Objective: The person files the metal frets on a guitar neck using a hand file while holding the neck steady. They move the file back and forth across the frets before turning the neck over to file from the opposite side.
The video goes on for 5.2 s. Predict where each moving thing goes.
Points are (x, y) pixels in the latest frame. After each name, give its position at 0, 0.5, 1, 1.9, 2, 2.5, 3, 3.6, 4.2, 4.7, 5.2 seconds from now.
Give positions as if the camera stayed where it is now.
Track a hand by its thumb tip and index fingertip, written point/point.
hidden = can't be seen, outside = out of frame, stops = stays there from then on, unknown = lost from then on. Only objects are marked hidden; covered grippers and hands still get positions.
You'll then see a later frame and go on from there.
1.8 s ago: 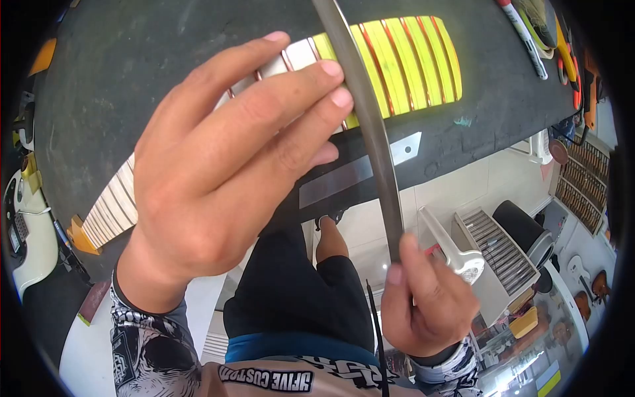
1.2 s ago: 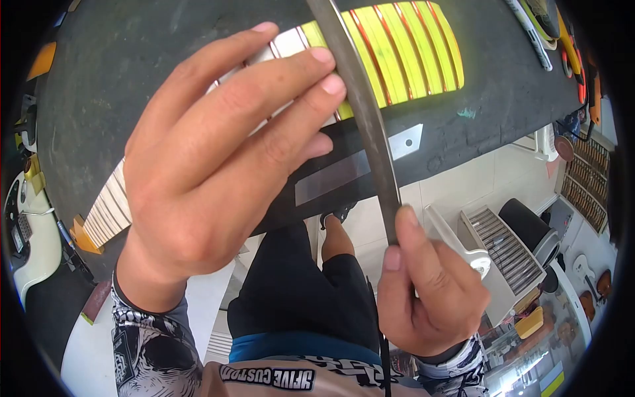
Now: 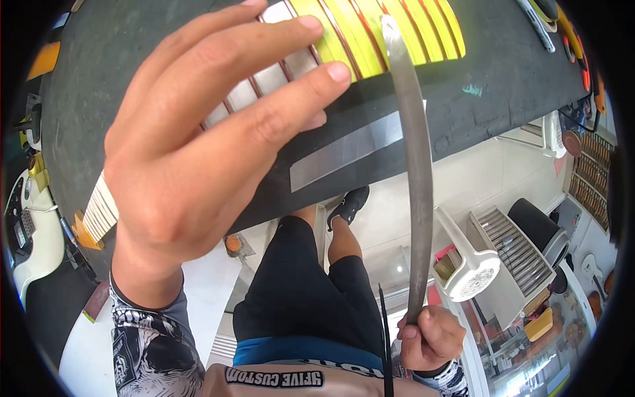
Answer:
long metal hand file: (418, 149) (387, 175) (374, 102) (420, 123) (415, 135) (391, 159) (378, 137) (378, 154) (379, 152) (468, 129) (391, 169)
left hand: (263, 107)/(319, 77) (269, 108)/(323, 79) (287, 120)/(338, 77) (265, 112)/(323, 82) (265, 107)/(323, 80) (266, 103)/(323, 80) (266, 107)/(324, 72) (264, 107)/(325, 76) (261, 111)/(321, 80) (274, 106)/(333, 76) (278, 110)/(340, 81)
right hand: (406, 327)/(416, 312) (408, 332)/(415, 317) (411, 244)/(410, 191) (419, 299)/(432, 269) (415, 313)/(426, 290) (406, 316)/(414, 301) (404, 277)/(407, 245) (404, 314)/(410, 295) (400, 316)/(409, 298) (445, 288)/(465, 248) (408, 327)/(414, 312)

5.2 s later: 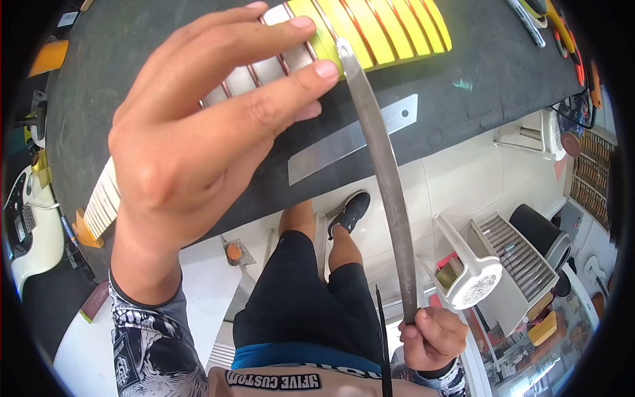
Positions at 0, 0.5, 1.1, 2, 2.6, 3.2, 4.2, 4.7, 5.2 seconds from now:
long metal hand file: (385, 169) (370, 119) (386, 179) (353, 87) (360, 101) (359, 149) (378, 191) (370, 194) (336, 131)
left hand: (269, 104)/(323, 73) (272, 114)/(321, 70) (270, 116)/(311, 70) (271, 119)/(309, 70) (273, 121)/(311, 71) (278, 125)/(301, 71) (279, 122)/(312, 49) (280, 128)/(306, 53) (283, 129)/(306, 52)
right hand: (405, 329)/(411, 313) (404, 299)/(409, 266) (407, 330)/(415, 311) (391, 250)/(390, 171) (397, 266)/(400, 207) (404, 322)/(408, 296) (417, 342)/(424, 318) (414, 341)/(422, 316) (405, 316)/(412, 272)

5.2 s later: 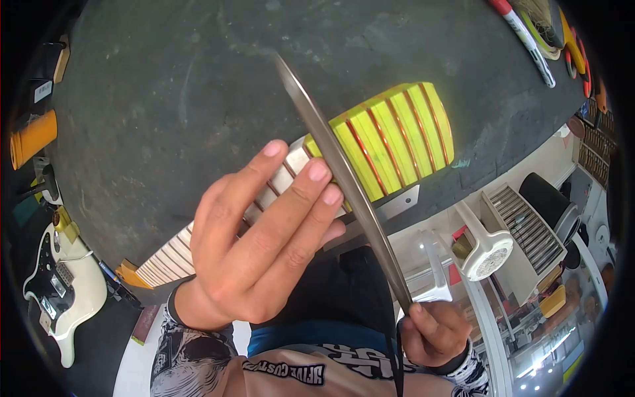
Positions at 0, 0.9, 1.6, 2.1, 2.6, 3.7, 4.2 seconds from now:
long metal hand file: (352, 187) (372, 199) (406, 196) (402, 209) (378, 191) (401, 208) (375, 182)
left hand: (317, 228)/(332, 189) (333, 221)/(347, 185) (315, 212)/(351, 203) (304, 216)/(341, 201) (308, 219)/(343, 200) stops
right hand: (409, 321)/(409, 304) (421, 323)/(424, 312) (420, 316)/(423, 307) (422, 321)/(423, 313) (401, 270)/(396, 245) (413, 323)/(416, 315) (401, 281)/(399, 253)

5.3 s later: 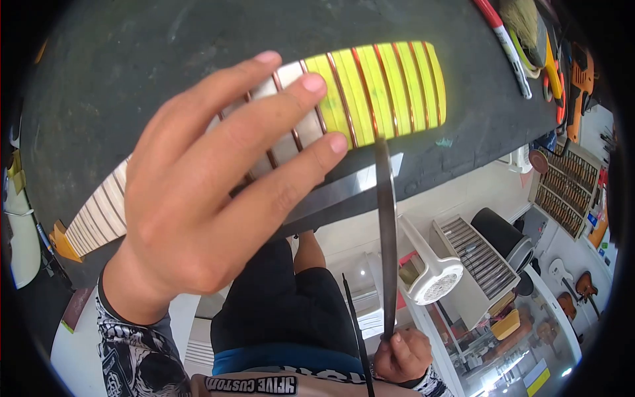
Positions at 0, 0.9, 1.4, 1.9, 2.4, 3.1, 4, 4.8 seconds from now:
long metal hand file: (387, 233) (365, 165) (371, 203) (358, 137) (360, 133) (364, 132) (365, 208) (365, 208)
left hand: (277, 168)/(324, 132) (266, 159)/(321, 140) (270, 166)/(317, 140) (273, 170)/(318, 139) (286, 177)/(323, 139) (288, 178)/(329, 136) (261, 155)/(316, 141) (267, 165)/(316, 141)
right hand: (387, 340)/(396, 331) (383, 312)/(385, 292) (376, 328)/(382, 316) (376, 293)/(381, 259) (376, 297)/(383, 265) (379, 302)/(391, 268) (384, 333)/(386, 321) (377, 328)/(381, 314)

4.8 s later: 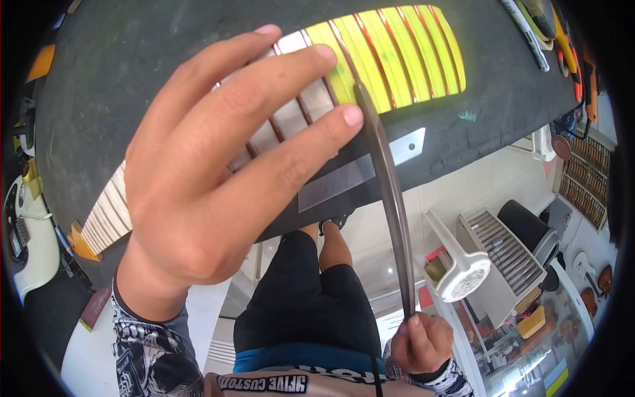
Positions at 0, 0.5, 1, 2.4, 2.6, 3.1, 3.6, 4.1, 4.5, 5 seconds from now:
long metal hand file: (392, 198) (375, 147) (367, 119) (363, 100) (416, 121) (376, 174) (365, 163) (369, 162) (373, 128) (393, 179)
left hand: (284, 148)/(334, 116) (293, 145)/(348, 114) (294, 136)/(350, 108) (297, 143)/(355, 112) (292, 135)/(352, 110) (271, 125)/(333, 107) (277, 130)/(333, 109) (278, 132)/(332, 116) (262, 117)/(315, 102) (257, 113)/(319, 103)
right hand: (406, 326)/(410, 311) (402, 302)/(407, 283) (405, 260)/(406, 216) (405, 250)/(409, 190) (434, 255)/(447, 204) (397, 325)/(405, 311) (395, 314)/(401, 298) (398, 316)/(404, 298) (395, 247)/(406, 203) (398, 324)/(406, 313)

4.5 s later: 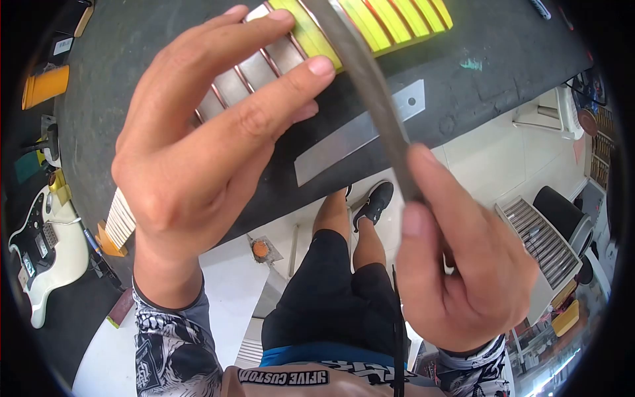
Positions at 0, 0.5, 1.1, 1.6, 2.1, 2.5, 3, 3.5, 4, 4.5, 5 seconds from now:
long metal hand file: (369, 84) (416, 157) (408, 147) (399, 123) (381, 112) (376, 109) (386, 130) (440, 124) (400, 171) (370, 103) (394, 155)
left hand: (260, 93)/(302, 65) (253, 89)/(305, 65) (266, 106)/(317, 73) (265, 106)/(312, 70) (261, 105)/(312, 71) (265, 103)/(315, 68) (264, 105)/(314, 71) (268, 98)/(323, 65) (272, 101)/(323, 70) (276, 108)/(326, 71) (269, 105)/(321, 66)
right hand: (414, 220)/(417, 161) (429, 319)/(436, 306) (430, 309)/(433, 294) (430, 297)/(436, 273) (421, 252)/(414, 209) (419, 250)/(415, 212) (424, 287)/(420, 259) (444, 298)/(458, 281) (428, 328)/(434, 312) (421, 263)/(417, 221) (431, 326)/(434, 308)

